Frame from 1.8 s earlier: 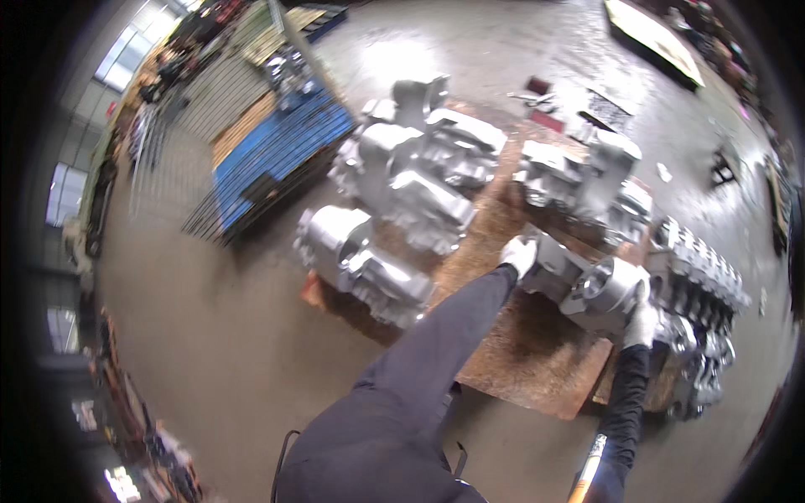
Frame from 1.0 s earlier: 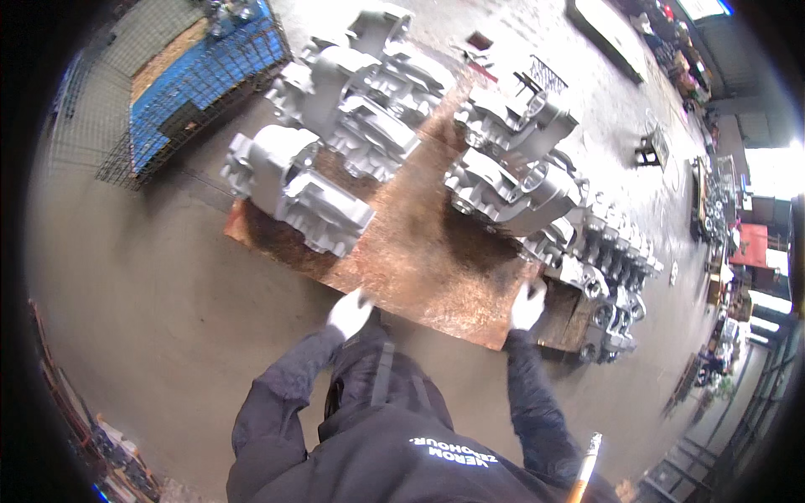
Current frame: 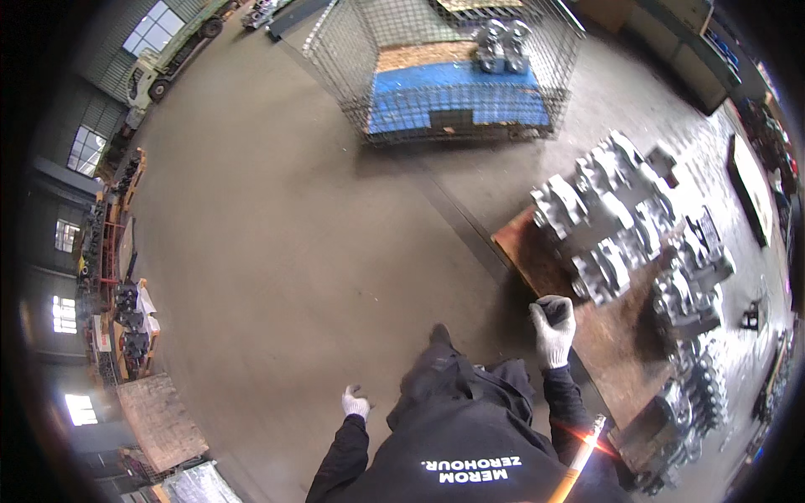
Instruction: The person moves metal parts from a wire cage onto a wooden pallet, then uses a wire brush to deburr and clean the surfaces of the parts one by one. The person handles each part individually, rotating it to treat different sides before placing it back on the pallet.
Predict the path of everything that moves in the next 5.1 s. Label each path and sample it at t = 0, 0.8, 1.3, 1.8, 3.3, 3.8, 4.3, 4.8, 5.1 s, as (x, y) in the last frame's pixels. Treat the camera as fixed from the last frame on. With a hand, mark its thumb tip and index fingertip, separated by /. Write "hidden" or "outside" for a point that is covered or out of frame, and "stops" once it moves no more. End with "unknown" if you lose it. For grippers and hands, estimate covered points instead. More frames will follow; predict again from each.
cigarette: (579, 460) (435, 80) (366, 23) (532, 225) (532, 225) (532, 225) (532, 225) (532, 225) hidden
left hand: (368, 400)/(358, 386) (329, 334)/(326, 327) (307, 228)/(307, 225) (327, 189)/(329, 186) (432, 101)/(435, 103) (434, 107)/(432, 113) (412, 79)/(407, 92) (344, 61)/(338, 49) (312, 56)/(296, 44)
right hand: (533, 311)/(545, 309) (364, 141)/(373, 68) (331, 55)/(355, 16) (481, 220)/(505, 222) (560, 155)/(566, 162) (583, 87)/(586, 90) (565, 89)/(571, 92) (528, 108)/(531, 111) (500, 71)/(503, 72)

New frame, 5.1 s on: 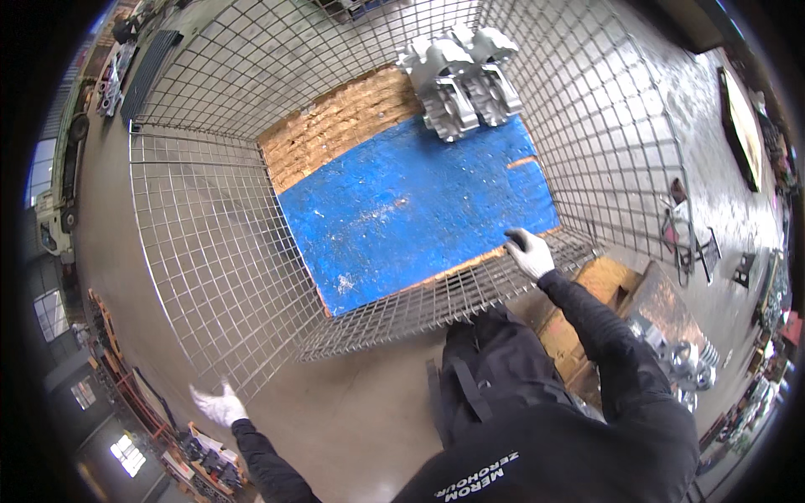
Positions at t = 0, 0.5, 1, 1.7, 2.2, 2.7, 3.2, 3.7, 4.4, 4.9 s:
silver metal casting: (438, 86) (439, 81) (437, 87) (425, 88) (406, 113) (432, 226) (410, 236) (402, 396) (478, 473) outside
left hand: (221, 378)/(189, 386) (175, 366)/(179, 369) (180, 390)/(184, 395) (180, 366)/(182, 374) (180, 352)/(191, 360) (182, 337)/(192, 346) (176, 330)/(192, 338) (332, 358)/(336, 339) (469, 440)/(462, 425) (530, 482)/(535, 467)
right hand: (508, 244)/(509, 232) (465, 68)/(467, 78) (468, 49)/(458, 50) (449, 67)/(440, 73) (450, 120)/(444, 123) (432, 183)/(433, 190) (438, 209)/(446, 204) (447, 420)/(458, 400) (491, 496)/(488, 487) outside

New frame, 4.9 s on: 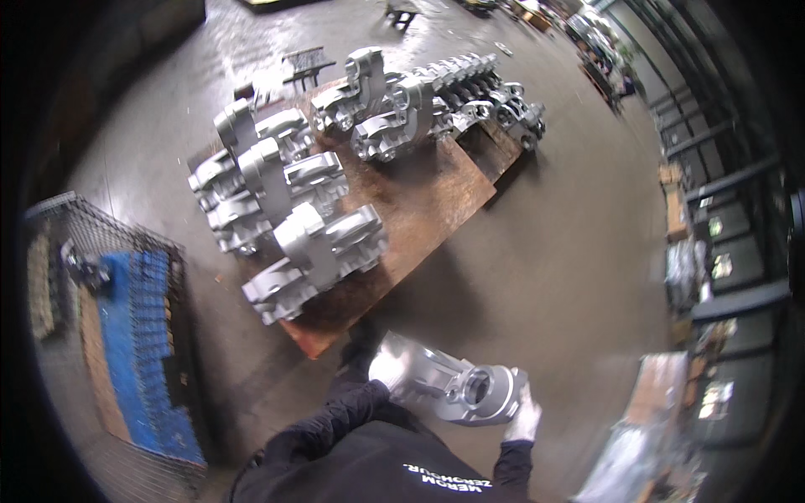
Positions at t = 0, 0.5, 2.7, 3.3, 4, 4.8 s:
silver metal casting: (453, 384) (487, 253) (428, 155) stops
left hand: (416, 356)/(399, 340) (433, 234)/(415, 242) (367, 489)/(372, 493) (205, 457)/(213, 461) (62, 216)/(56, 219) (90, 216)/(78, 228)
right hand: (527, 388)/(519, 386) (543, 231)/(533, 240) (274, 343)/(276, 339) (184, 314)/(192, 311) (157, 203)/(162, 201) (184, 140)/(189, 144)

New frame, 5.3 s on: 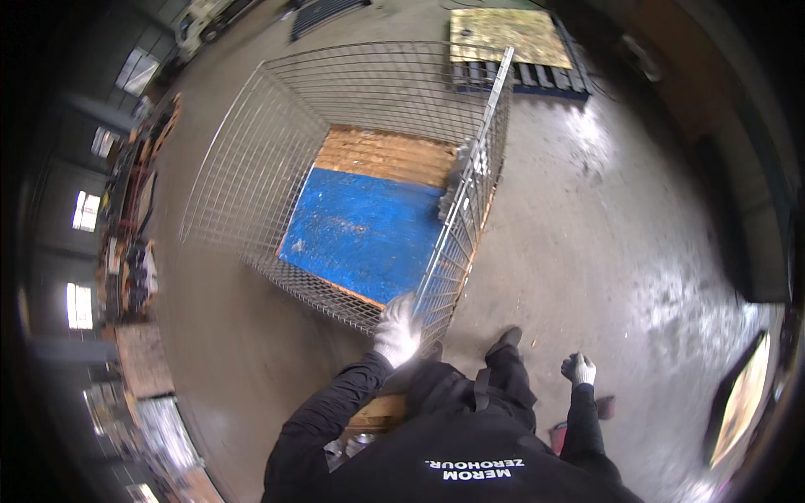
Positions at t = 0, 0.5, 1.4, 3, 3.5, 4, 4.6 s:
silver metal casting: (463, 182) (463, 182) (473, 177) (428, 161) (388, 130) (420, 323) (582, 451)
left hand: (420, 318)/(408, 293) (427, 328)/(418, 301) (444, 245)/(421, 246) (412, 125)/(421, 132) (344, 80)/(361, 95) (503, 471)/(435, 414) (596, 499)/(589, 490)
right hand: (578, 350)/(572, 355) (572, 240)/(570, 235) (470, 150)/(467, 151) (419, 120)/(412, 122) (361, 58)/(355, 86) (465, 366)/(428, 374) outside/(576, 498)

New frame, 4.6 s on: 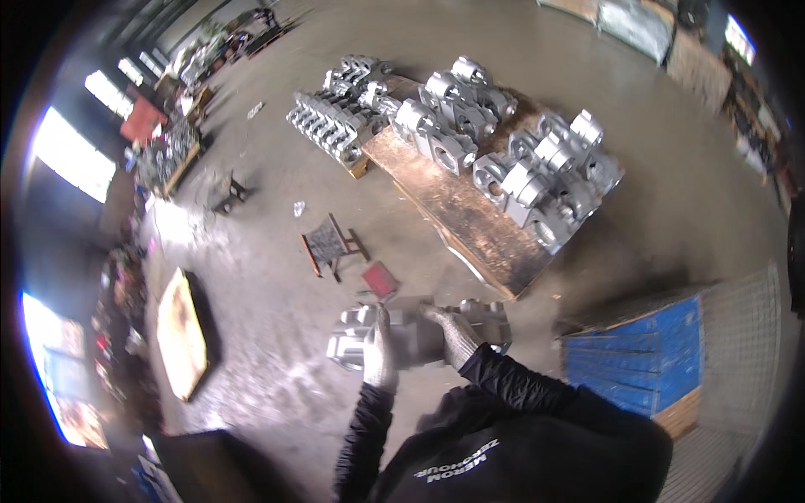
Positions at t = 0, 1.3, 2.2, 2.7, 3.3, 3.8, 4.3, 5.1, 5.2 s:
silver metal casting: (416, 334) (443, 137) stops
left hand: (384, 315)/(393, 313) (385, 203)/(388, 204) (292, 184)/(294, 195) (270, 199)/(272, 205) (229, 210)/(230, 213) (172, 188)/(172, 190) (160, 219)/(160, 219) (159, 253)/(160, 256) (162, 264)/(164, 266)
right hand: (427, 308)/(416, 309) (518, 233)/(513, 236) (381, 116)/(381, 122) (355, 123)/(359, 120) (216, 138)/(211, 148) (177, 180)/(179, 190) (160, 213)/(164, 218) (166, 212)/(167, 212) (173, 214)/(174, 213)

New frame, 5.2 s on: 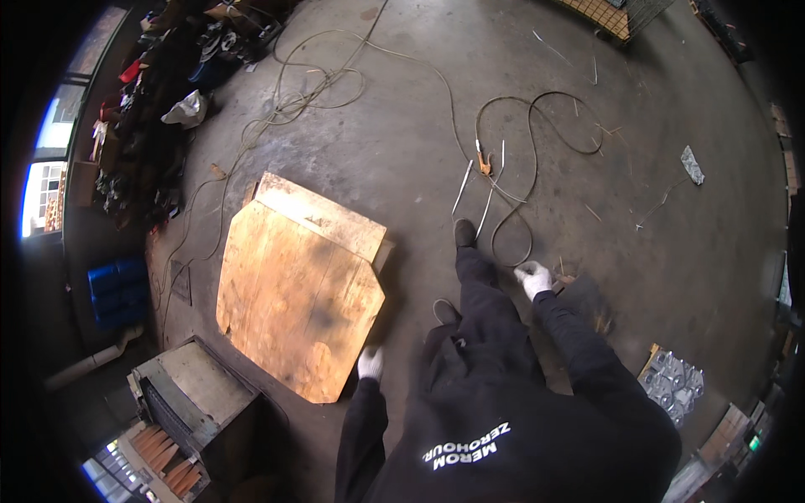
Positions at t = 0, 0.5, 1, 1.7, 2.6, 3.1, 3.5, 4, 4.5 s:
orange air blow gun with hose: (484, 165) (484, 165) (482, 161) (488, 210) outside outside outside outside outside
left hand: (382, 349)/(381, 349) (417, 280)/(419, 281) (407, 303)/(410, 307) (443, 263)/(452, 232) (443, 492)/(452, 491) (525, 437)/(532, 438) (546, 406)/(552, 399) (582, 463)/(584, 461) (582, 462)/(581, 464)
right hand: (515, 270)/(518, 269) (487, 213)/(494, 213) (500, 205)/(511, 195) (496, 277)/(502, 282) outside outside outside outside outside

